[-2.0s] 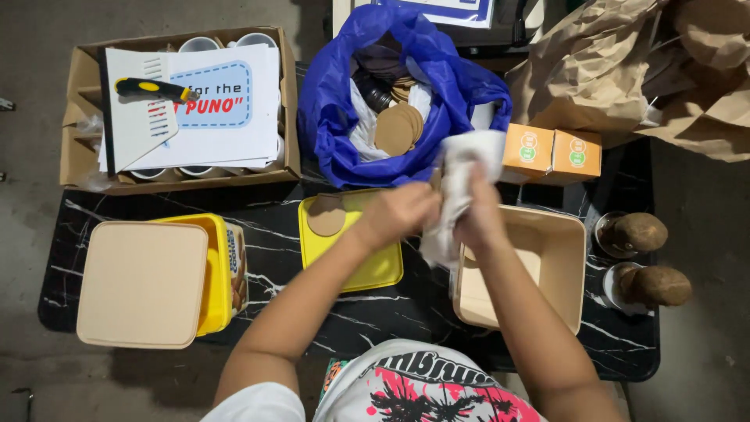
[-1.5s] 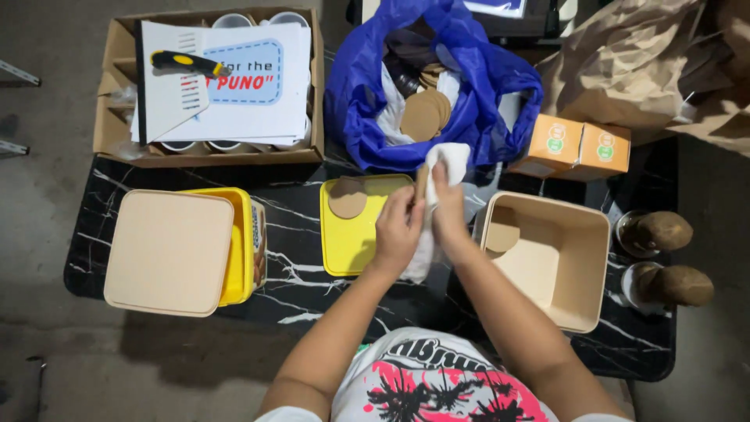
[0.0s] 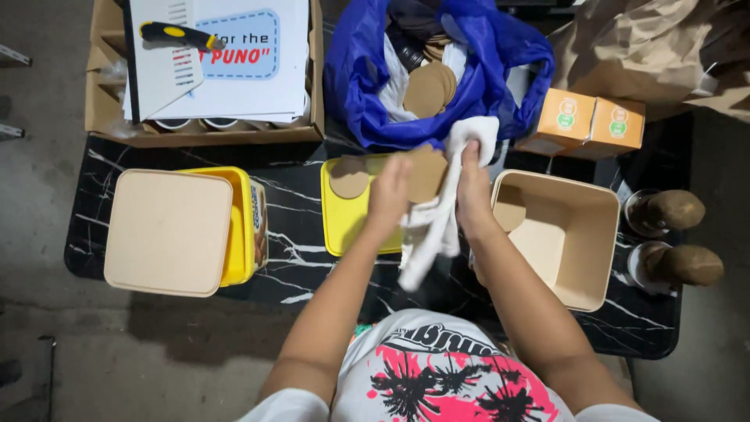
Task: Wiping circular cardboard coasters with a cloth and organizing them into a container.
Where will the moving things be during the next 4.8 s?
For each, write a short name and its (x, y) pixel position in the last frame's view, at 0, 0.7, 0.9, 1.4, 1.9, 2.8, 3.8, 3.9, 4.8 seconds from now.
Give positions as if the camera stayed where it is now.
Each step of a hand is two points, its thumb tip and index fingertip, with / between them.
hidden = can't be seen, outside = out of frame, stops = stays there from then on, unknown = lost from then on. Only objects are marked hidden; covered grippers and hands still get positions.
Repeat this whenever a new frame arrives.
white cloth: (449, 193) (429, 156) (454, 149) (466, 149) (455, 184) (472, 173) (482, 180) (481, 181) (477, 172)
round brown coaster: (422, 175) (410, 186) (409, 183) (443, 189) (430, 181) (362, 177) (343, 176) stops
left hand: (406, 159)/(406, 155) (396, 171)/(421, 172) (405, 185)/(410, 180) (451, 193)/(449, 184) (426, 178)/(416, 180) (357, 181)/(353, 184) (419, 118)/(410, 109) (432, 97)/(430, 90) (396, 81)/(395, 73)
right hand: (474, 138)/(447, 144) (418, 158)/(418, 146) (453, 138)/(461, 139) (463, 139)/(454, 139) (471, 125)/(449, 139) (495, 131)/(492, 127) (510, 141)/(496, 138) (512, 143)/(500, 138) (536, 140)/(486, 136)

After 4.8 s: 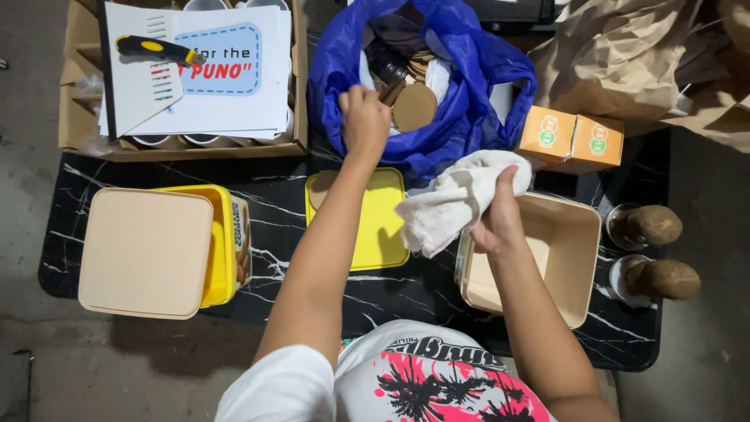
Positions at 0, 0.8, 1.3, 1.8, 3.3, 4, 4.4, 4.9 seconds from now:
white cloth: (459, 197) (434, 173) (431, 166) (438, 175) (442, 185) (432, 172) (432, 177) (446, 163)
round brown coaster: (414, 107) (406, 201) (418, 213) (431, 219) hidden hidden hidden (440, 188)
left hand: (379, 104)/(377, 96) (407, 215)/(413, 219) (420, 228)/(414, 231) (422, 211)/(436, 223) (417, 209)/(405, 185) (425, 230)/(431, 194) (424, 226)/(430, 195) (430, 214)/(434, 191)
right hand: (517, 167)/(468, 161) (415, 171)/(418, 163) (432, 167)/(429, 169) (457, 160)/(442, 153) (478, 179)/(446, 168) (471, 160)/(435, 163) (471, 172)/(440, 169) (474, 172)/(446, 169)

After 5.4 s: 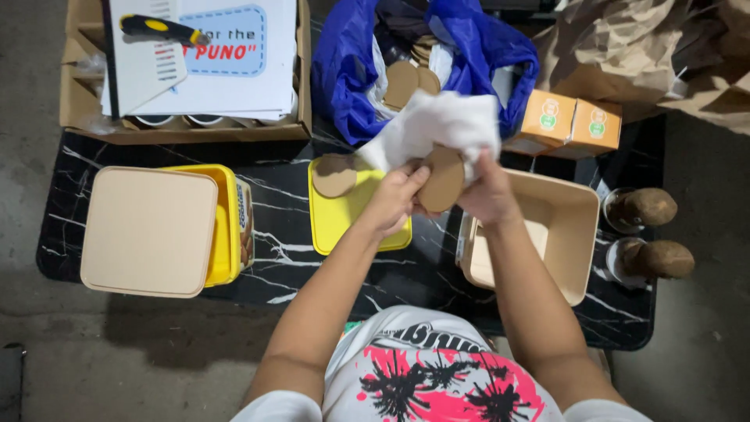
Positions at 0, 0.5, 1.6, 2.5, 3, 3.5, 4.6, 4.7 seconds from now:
white cloth: (439, 129) (440, 144) (443, 150) (430, 141) (456, 148) (484, 151) (451, 169) (434, 181)
round brown coaster: (441, 179) (431, 188) hidden (442, 183) (422, 195) (338, 174) hidden hidden
round brown coaster: (401, 83) (401, 83) (401, 83) (401, 83) (401, 83) (401, 83) (418, 80) (421, 80)
left hand: (426, 171)/(437, 159) (422, 183)/(421, 188) (446, 197)/(441, 165) (424, 186)/(435, 190) (406, 202)/(415, 206) (329, 181)/(309, 175) (404, 88)/(418, 60) (413, 70)/(419, 53)
right hand: (496, 144)/(463, 125) (426, 154)/(433, 141) (487, 151)/(450, 138) (480, 143)/(443, 142) (504, 102)/(485, 116) (542, 104)/(526, 125) (500, 139)/(467, 127) (484, 148)/(451, 135)

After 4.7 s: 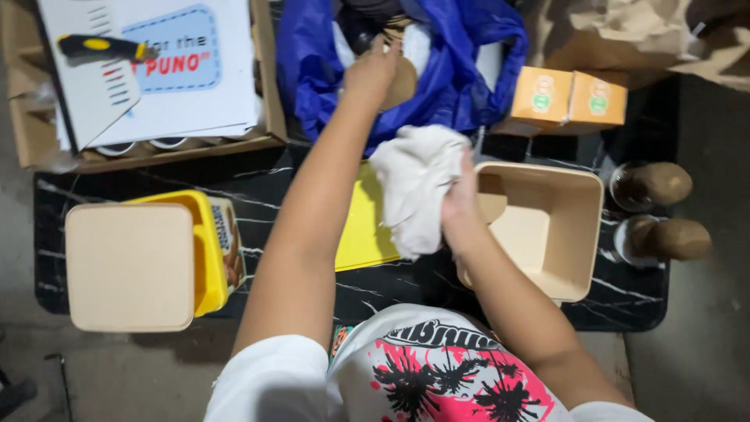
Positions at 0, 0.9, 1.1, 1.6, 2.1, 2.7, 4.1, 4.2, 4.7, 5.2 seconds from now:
white cloth: (418, 184) (411, 145) (430, 152) (439, 146) (440, 154) (444, 157) (432, 169) (422, 188) (454, 167) (458, 176)
round brown coaster: (393, 75) (413, 158) (420, 186) (419, 189) (399, 175) (408, 166) (401, 158) (396, 162) (310, 198) (312, 207)
left hand: (387, 59)/(392, 39) (410, 187)/(406, 171) (422, 203)/(419, 189) (422, 200)/(422, 176) (396, 177)/(394, 155) (403, 170)/(405, 157) (389, 158)/(391, 152) (383, 157)/(385, 152) (296, 188)/(297, 188) (341, 166)/(333, 158)
right hand: (469, 144)/(433, 133) (427, 142)/(405, 143) (453, 114)/(435, 126) (447, 126)/(440, 124) (424, 133)/(424, 127) (434, 134)/(435, 124) (424, 154)/(422, 137) (410, 176)/(405, 149) (448, 147)/(448, 131) (469, 141)/(463, 131)

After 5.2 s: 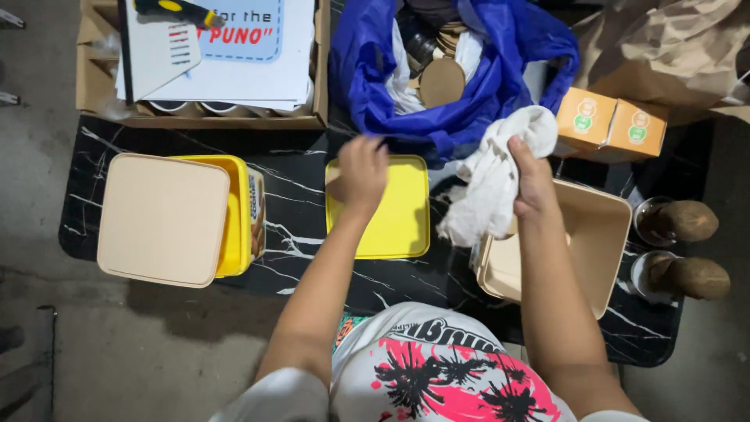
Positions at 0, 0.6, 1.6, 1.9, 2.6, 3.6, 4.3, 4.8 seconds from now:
white cloth: (495, 173) (489, 175) (489, 159) (475, 137) (484, 138) (477, 169) (477, 131) (454, 183)
round brown coaster: (442, 82) (435, 81) (430, 121) (438, 132) (454, 156) (448, 146) (440, 149) (434, 150)
left hand: (383, 149)/(377, 140) (431, 68)/(435, 63) (411, 140)/(422, 129) (447, 174)/(447, 154) (446, 167)/(450, 153) (434, 154)/(424, 130) (443, 155)/(445, 153) (414, 133)/(415, 135)
right hand: (512, 141)/(506, 132) (510, 146)/(498, 139) (517, 145)/(495, 134) (456, 159)/(450, 150) (495, 102)/(479, 106) (517, 120)/(476, 121) (463, 144)/(466, 130) (469, 144)/(443, 140)

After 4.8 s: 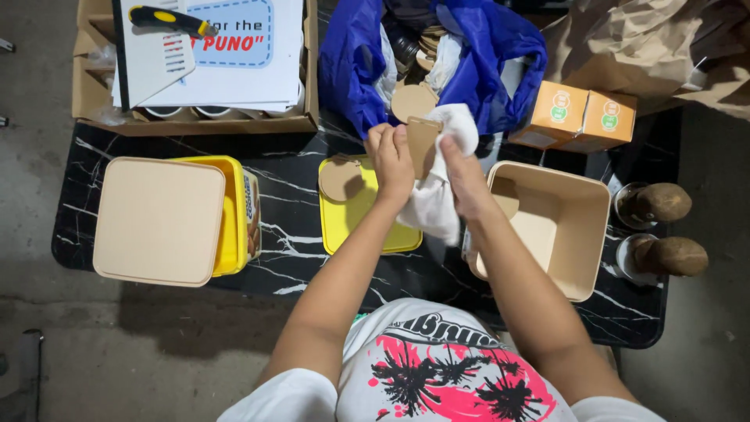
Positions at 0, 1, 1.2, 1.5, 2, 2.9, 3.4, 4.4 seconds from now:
white cloth: (443, 176) (464, 165) (464, 166) (467, 161) (443, 129) (485, 147) (487, 145) (465, 126)
round brown coaster: (422, 145) (341, 180) stops
left hand: (401, 128)/(402, 131) (331, 161)/(318, 159) (393, 126)/(384, 114) (418, 107)/(391, 95) (398, 103)/(391, 100) (409, 122)/(404, 97) (426, 145)/(404, 88) (444, 153)/(440, 127)
right hand: (455, 136)/(430, 135) (486, 123)/(473, 118) (482, 126)/(472, 122) (503, 125)/(479, 120) (470, 114)/(441, 113) (527, 126)/(494, 119) (531, 124)/(495, 115) (463, 115)/(458, 123)

